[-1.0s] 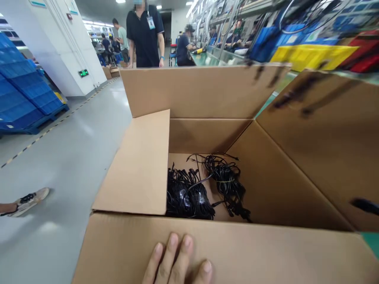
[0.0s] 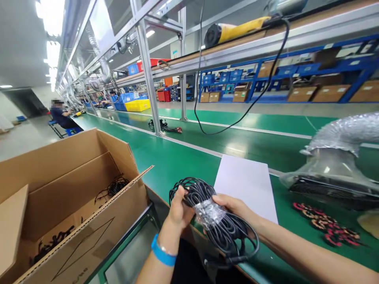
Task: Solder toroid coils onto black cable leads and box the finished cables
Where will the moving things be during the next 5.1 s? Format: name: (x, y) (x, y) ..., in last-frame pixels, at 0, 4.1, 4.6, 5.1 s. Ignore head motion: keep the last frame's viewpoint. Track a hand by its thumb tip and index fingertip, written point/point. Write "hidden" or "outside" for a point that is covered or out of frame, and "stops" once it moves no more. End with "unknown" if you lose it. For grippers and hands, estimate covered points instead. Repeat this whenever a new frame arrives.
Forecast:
bundle of black cables: (213, 217) hidden (158, 160) (158, 160)

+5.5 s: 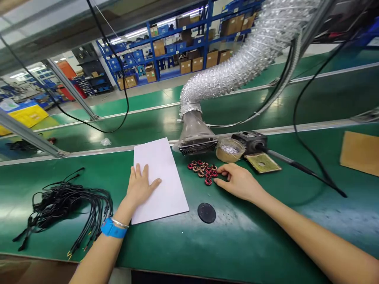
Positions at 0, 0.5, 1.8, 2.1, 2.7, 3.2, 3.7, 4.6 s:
soldering iron: (283, 159) (283, 159) (283, 159) (283, 159) (283, 159) (283, 159) (283, 159) (291, 155)
red toroid coil: hidden (209, 205) (207, 211) stops
left hand: (159, 180)/(146, 165) (166, 179)/(156, 163) (206, 211)/(203, 218) (208, 211)/(204, 219) (205, 211)/(206, 219) (206, 203)/(202, 214) (202, 204)/(203, 211) (197, 202)/(195, 210)
right hand: (217, 179)/(219, 176) (212, 205)/(213, 203) (216, 205)/(212, 206) (214, 204)/(208, 203) (221, 214)/(213, 215) (218, 203)/(214, 205) (216, 208)/(219, 216) (272, 149)/(275, 145)

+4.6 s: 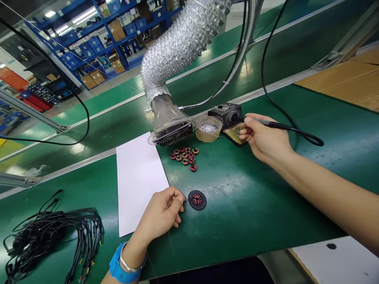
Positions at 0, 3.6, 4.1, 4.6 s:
soldering iron: (261, 122) hidden hidden (207, 201)
single black cable: hidden (109, 222) (117, 230) (126, 240)
thin solder wire: hidden (100, 174) (98, 164) (165, 164)
left hand: (184, 197)/(184, 205) (92, 257)/(87, 267) (115, 192)/(112, 190) (182, 225)/(181, 222)

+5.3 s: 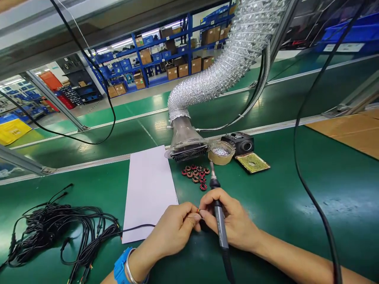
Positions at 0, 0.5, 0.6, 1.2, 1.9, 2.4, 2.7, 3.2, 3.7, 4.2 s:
soldering iron: (219, 211) (218, 216) (219, 220) (219, 222) (215, 216) (217, 222) (218, 225) (284, 237) (222, 217) (214, 222)
thin solder wire: (155, 144) (156, 149) (152, 158) (160, 157) (154, 161) (158, 160) (156, 161) (161, 157) (159, 161) (159, 161)
left hand: (200, 213)/(201, 228) (196, 214)/(199, 224) (195, 211)/(197, 220) (201, 219)/(196, 230) (198, 225)/(199, 234) (200, 226)/(197, 231) (197, 222)/(198, 227) (195, 213)/(198, 218) (190, 220)/(194, 223) (193, 218)/(192, 222)
right hand: (204, 212)/(206, 208) (201, 215)/(207, 212) (201, 218)/(208, 219) (204, 220)/(205, 223) (205, 214)/(202, 218) (209, 221)/(201, 228) (208, 222)/(204, 231) (252, 225)/(242, 209) (209, 213)/(206, 214) (205, 213)/(197, 218)

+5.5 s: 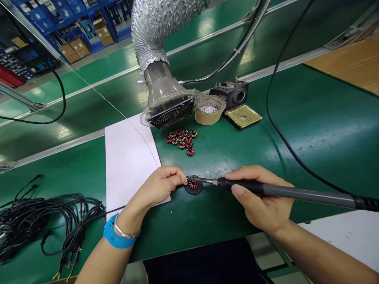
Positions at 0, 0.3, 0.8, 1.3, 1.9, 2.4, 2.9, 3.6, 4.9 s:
soldering iron: (269, 190) (266, 193) (263, 218) (271, 218) (214, 191) (214, 195) (279, 208) (279, 213) (275, 203)
single black cable: (115, 209) (116, 209) (117, 208) (116, 208) (118, 209) (119, 210) (124, 214) (126, 213) (127, 213)
thin solder wire: (139, 133) (139, 133) (139, 133) (139, 133) (141, 134) (140, 137) (138, 149) stops
left hand: (182, 181)/(186, 186) (182, 181)/(186, 186) (183, 181)/(186, 186) (183, 180)/(187, 186) (188, 181)/(185, 192) stops
right hand: (232, 184)/(228, 179) (228, 188)/(224, 182) (229, 204)/(217, 198) (234, 205)/(223, 194) (199, 184)/(187, 185) (197, 185)/(183, 181) (241, 198)/(230, 178) (241, 206)/(228, 197) (234, 184)/(229, 174)

